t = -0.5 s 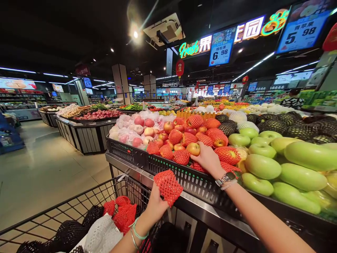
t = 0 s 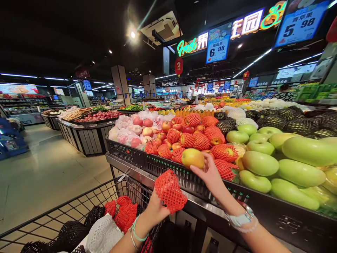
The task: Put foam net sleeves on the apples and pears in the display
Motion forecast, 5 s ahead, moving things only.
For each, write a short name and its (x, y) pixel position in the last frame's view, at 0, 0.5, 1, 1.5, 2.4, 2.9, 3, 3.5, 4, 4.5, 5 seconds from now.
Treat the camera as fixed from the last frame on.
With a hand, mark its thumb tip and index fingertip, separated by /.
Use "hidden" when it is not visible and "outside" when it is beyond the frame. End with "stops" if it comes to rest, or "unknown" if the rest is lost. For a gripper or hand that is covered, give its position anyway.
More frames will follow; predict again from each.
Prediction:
red foam net sleeve: (170, 191) (173, 198) (181, 200) (194, 223) (189, 228) (245, 155) (242, 133) (237, 143) stops
yellow-red apple: (193, 159) (174, 202) (184, 204) (195, 221) (188, 230) (245, 154) (241, 134) (236, 143) stops
red foam net sleeve: hidden hidden hidden hidden hidden hidden hidden hidden (132, 201) (189, 217) (160, 191)
left hand: (178, 206)/(173, 185) (185, 210)/(177, 191) (185, 218)/(192, 207) outside/(189, 198) (184, 233)/(181, 207) (153, 174)/(156, 165) (140, 163)/(143, 163) unknown
right hand: (190, 166)/(199, 155) (195, 192)/(180, 183) (188, 207)/(187, 189) (201, 235)/(197, 205) unknown

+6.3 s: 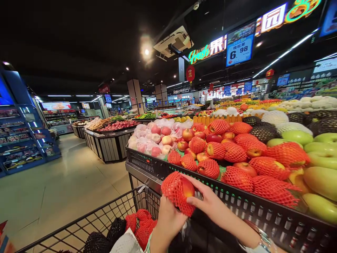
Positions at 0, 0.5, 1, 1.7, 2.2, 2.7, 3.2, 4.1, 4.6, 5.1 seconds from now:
red foam net sleeve: (176, 191) (184, 198) (185, 201) (188, 198) (191, 200) (214, 204) (202, 220) (245, 129) (267, 138) (267, 138)
red apple: (184, 190) (188, 198) (188, 200) (188, 201) (191, 201) (215, 203) (201, 218) (247, 128) (266, 136) (266, 136)
left hand: (188, 202)/(184, 188) (192, 204)/(187, 187) (196, 210)/(191, 200) (194, 211)/(187, 196) (193, 217)/(189, 206) (185, 225)/(179, 197) (217, 246)/(183, 194) (156, 200)/(154, 198) unknown
right hand: (184, 197)/(179, 175) (191, 206)/(187, 181) (195, 216)/(204, 217) (209, 218)/(209, 209) (212, 209)/(212, 192) (210, 219)/(216, 187) (228, 235)/(208, 189) (238, 136)/(245, 121) (248, 132)/(254, 127) (220, 184)/(214, 174)

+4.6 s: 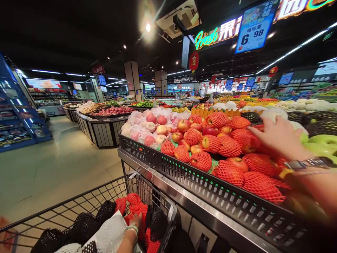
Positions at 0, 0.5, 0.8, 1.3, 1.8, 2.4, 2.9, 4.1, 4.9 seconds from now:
red foam net sleeve: hidden (136, 208) (170, 193) (192, 224) (190, 214) (147, 173) (148, 171) (155, 171) (186, 193)
red-yellow apple: hidden hidden hidden hidden hidden hidden hidden (170, 134) (182, 192)
right hand: (247, 127)/(254, 123) (212, 179)/(207, 168) (199, 196)/(189, 186) (184, 229)/(177, 210) (183, 233)/(175, 191) (168, 134)/(169, 132) (169, 137)/(170, 134) (170, 139)/(173, 133) (198, 190)/(186, 181)

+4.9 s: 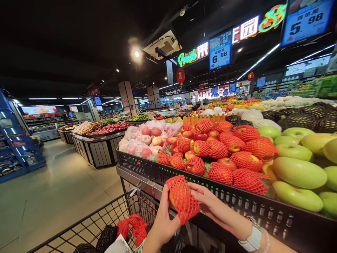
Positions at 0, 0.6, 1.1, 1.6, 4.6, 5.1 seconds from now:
red foam net sleeve: (183, 198) (184, 201) (183, 205) (184, 205) (220, 133) (220, 133)
red-yellow apple: (179, 197) (183, 201) (183, 202) (184, 203) (220, 134) (220, 134)
left hand: (182, 212)/(170, 183) (195, 225)/(184, 187) (189, 221)/(168, 191) (182, 220)/(166, 192) unknown
right hand: (190, 191)/(181, 186) (189, 193)/(180, 193) (194, 196)/(184, 183) (206, 212)/(184, 183) (204, 214)/(199, 213) (198, 216)/(192, 214)

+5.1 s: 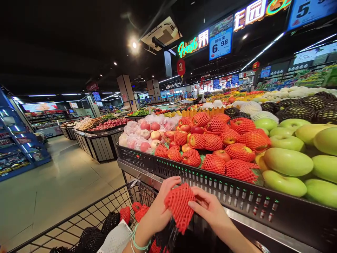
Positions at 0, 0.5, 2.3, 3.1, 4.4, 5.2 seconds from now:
red foam net sleeve: (180, 205) (187, 207) (154, 187) (153, 183) (168, 183) (172, 188)
dark red apple: hidden hidden (167, 137) (167, 137) (173, 179) (174, 186)
apple in red foam net: (181, 138) (181, 138) (178, 130) (218, 112) (226, 115) (226, 115)
left hand: (179, 200)/(182, 184) (172, 200)/(163, 177) (161, 193)/(154, 177) (161, 190)/(153, 176) (177, 195)/(173, 174) (187, 201)/(168, 174)
right hand: (188, 202)/(184, 200) (187, 223)/(178, 189) (177, 134)/(181, 124) (203, 111)/(202, 104) (173, 190)/(170, 169) (184, 205)/(185, 188)

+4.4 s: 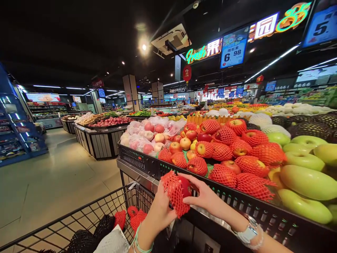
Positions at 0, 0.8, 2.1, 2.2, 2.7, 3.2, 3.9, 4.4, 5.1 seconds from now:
red foam net sleeve: (174, 192) (179, 198) (210, 218) (215, 227) (219, 243) (219, 249) (215, 249) (210, 234) (238, 128)
dark red apple: (182, 188) (182, 196) (212, 218) (219, 223) (219, 238) (220, 246) (214, 245) (210, 231) (239, 128)
left hand: (183, 206)/(181, 182) (196, 214)/(175, 181) (176, 207)/(181, 209) (174, 203)/(177, 203) outside/(191, 199) outside/(191, 200) outside/(184, 204) outside/(178, 197) (193, 210)/(195, 198)
right hand: (182, 200)/(177, 176) (193, 219)/(193, 199) (226, 219)/(219, 201) (227, 226)/(226, 205) (247, 250)/(230, 212) (238, 252)/(224, 230) (219, 251)/(210, 222) outside/(210, 214) (236, 131)/(241, 119)

